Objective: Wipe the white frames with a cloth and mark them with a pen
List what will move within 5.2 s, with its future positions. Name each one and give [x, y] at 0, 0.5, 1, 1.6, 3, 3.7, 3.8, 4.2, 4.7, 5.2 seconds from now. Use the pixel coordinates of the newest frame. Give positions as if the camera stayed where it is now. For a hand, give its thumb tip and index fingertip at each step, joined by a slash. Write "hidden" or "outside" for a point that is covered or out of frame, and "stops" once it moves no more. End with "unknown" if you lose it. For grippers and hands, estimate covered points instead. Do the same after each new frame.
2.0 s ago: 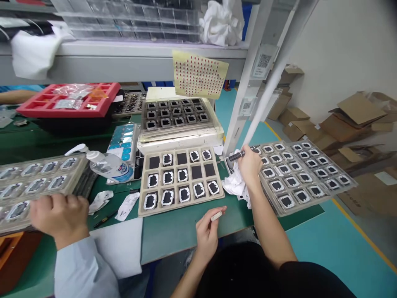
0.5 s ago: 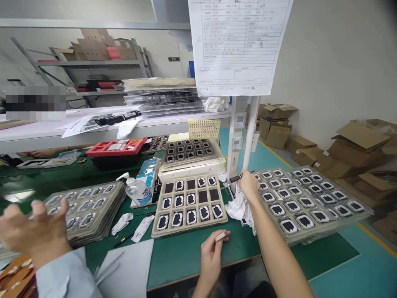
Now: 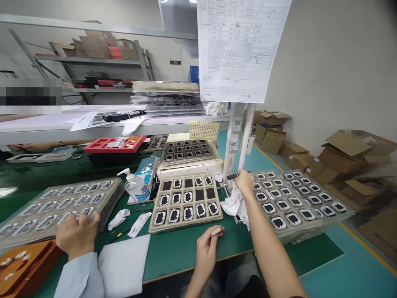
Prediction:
white square frame: [216, 232] [215, 231] [215, 229] [214, 232] [231, 243] [233, 250] [233, 251] [237, 252] [226, 236] [220, 231]
black marker pen: [233, 176] [233, 178] [232, 179] [230, 179] [248, 239] [250, 240] [250, 245] [256, 241] [258, 236] [243, 239]
stained white wiping cloth: [234, 204] [234, 204] [232, 206] [231, 206] [236, 215] [235, 217] [236, 217] [236, 216] [235, 218] [230, 217]
left hand: [217, 231]/[221, 228] [217, 231]/[220, 228] [219, 227]/[218, 225] [217, 229]/[216, 228] [229, 241]/[236, 233] [234, 248]/[240, 242] [233, 248]/[240, 242] [237, 250]/[244, 244] [229, 236]/[234, 233] [224, 229]/[227, 230]
right hand: [232, 177]/[237, 175] [232, 178]/[237, 176] [232, 179]/[236, 178] [231, 177]/[235, 176] [243, 232]/[241, 226] [243, 234]/[244, 233] [242, 235]/[246, 233] [244, 230]/[252, 232] [248, 222]/[251, 227] [230, 230]/[233, 233]

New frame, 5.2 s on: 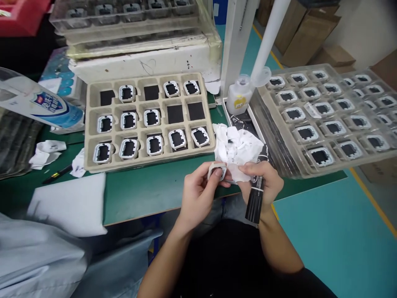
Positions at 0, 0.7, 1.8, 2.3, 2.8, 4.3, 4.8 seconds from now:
white square frame: [216, 171] [221, 178] [213, 171] [214, 171] [215, 175] stops
black marker pen: [257, 185] [261, 180] [271, 186] [257, 183] [250, 182] stops
left hand: [224, 168]/[228, 169] [222, 175]/[233, 171] [219, 171]/[224, 167] [221, 170]/[225, 165] [222, 175]/[228, 168] [225, 172]/[224, 184] [226, 174]/[226, 187]
right hand: [233, 170]/[239, 176] [224, 179]/[240, 178] [237, 175]/[251, 177] [222, 175]/[242, 178] [222, 174]/[237, 180] [225, 174]/[241, 183] [221, 174]/[240, 184]

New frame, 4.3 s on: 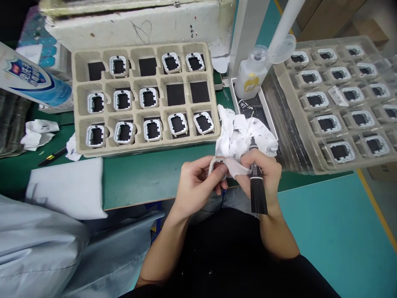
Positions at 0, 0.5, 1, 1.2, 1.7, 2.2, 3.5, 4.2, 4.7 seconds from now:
black marker pen: [256, 176] [255, 177] [265, 175] [258, 173] [249, 173] [257, 173] [271, 174] [279, 179] [302, 188]
stained white wiping cloth: [242, 139] [242, 138] [242, 139] [241, 138] [241, 138] [243, 137] [244, 141] [245, 142] [248, 145]
left hand: [230, 164]/[228, 176] [231, 165]/[230, 179] [232, 162]/[231, 172] [231, 162]/[231, 173] [229, 167]/[232, 176] [233, 165]/[230, 179] [232, 167]/[236, 163] stops
right hand: [230, 166]/[247, 176] [225, 165]/[246, 177] [231, 160]/[250, 173] [228, 161]/[245, 173] [230, 167]/[244, 173] [233, 163]/[246, 172] [248, 155]/[258, 171] [254, 168]/[265, 158] [272, 168]/[278, 162]

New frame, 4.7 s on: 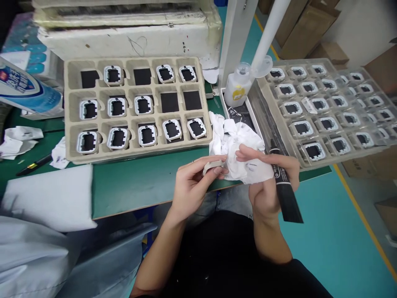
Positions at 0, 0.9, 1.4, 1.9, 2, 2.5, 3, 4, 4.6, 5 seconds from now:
black marker pen: [282, 181] [253, 175] [258, 174] [253, 171] [250, 172] [241, 170] stops
stained white wiping cloth: [236, 147] [230, 142] stops
left hand: [223, 167]/[226, 161] [223, 167]/[229, 158] [223, 167]/[226, 159] [219, 161]/[221, 159] [219, 161]/[220, 160] [221, 163]/[223, 162] [220, 165]/[223, 173] [222, 165]/[224, 171] [225, 167]/[224, 176] [224, 167]/[226, 177]
right hand: [257, 166]/[262, 161] [227, 165]/[229, 163] [231, 164]/[234, 161] [232, 161]/[231, 158] [229, 161]/[229, 159] [222, 161]/[221, 163] [220, 160]/[220, 162] [220, 160]/[223, 162] stops

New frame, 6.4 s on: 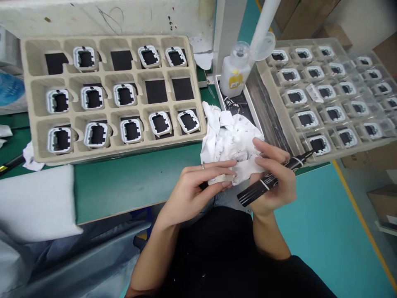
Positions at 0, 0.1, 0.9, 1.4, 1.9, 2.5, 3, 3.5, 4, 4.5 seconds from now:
white square frame: [220, 179] [220, 179] [214, 177] [210, 180] [223, 191] [231, 191] [205, 161] [207, 162] [208, 166] [207, 160]
black marker pen: [272, 180] [273, 180] [278, 186] [259, 186] [271, 179] [284, 171] [272, 176] [249, 175] [248, 175] [260, 171]
left hand: [231, 184]/[239, 178] [232, 182]/[240, 176] [220, 179]/[230, 173] [220, 179]/[225, 174] [223, 187]/[239, 182] [227, 188]/[246, 183] [216, 164]/[220, 161] [218, 165]/[222, 160] [217, 164]/[222, 157] [221, 161]/[220, 159]
right hand: [253, 169]/[252, 163] [259, 170]/[255, 168] [256, 176]/[266, 177] [234, 170]/[251, 165] [242, 172]/[258, 172] [264, 165]/[274, 157] [245, 158]/[251, 156] [224, 165]/[223, 164] [222, 165]/[220, 166] [233, 159]/[235, 158]

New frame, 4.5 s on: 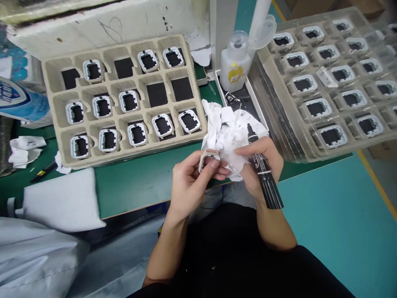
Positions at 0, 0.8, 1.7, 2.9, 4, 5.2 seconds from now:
white square frame: [209, 159] [209, 161] [213, 162] [208, 162] [196, 167] [197, 173]
black marker pen: [263, 168] [255, 168] [254, 169] [252, 171] [259, 173] [254, 172]
left hand: [223, 159]/[222, 156] [223, 160]/[221, 153] [223, 162]/[225, 153] [218, 164]/[212, 156] [205, 168]/[197, 164] [207, 176]/[197, 172]
right hand: [235, 157]/[237, 156] [225, 158]/[231, 159] [226, 161]/[228, 159] [226, 164]/[227, 161] [234, 160]/[237, 159] [234, 161]/[233, 159]

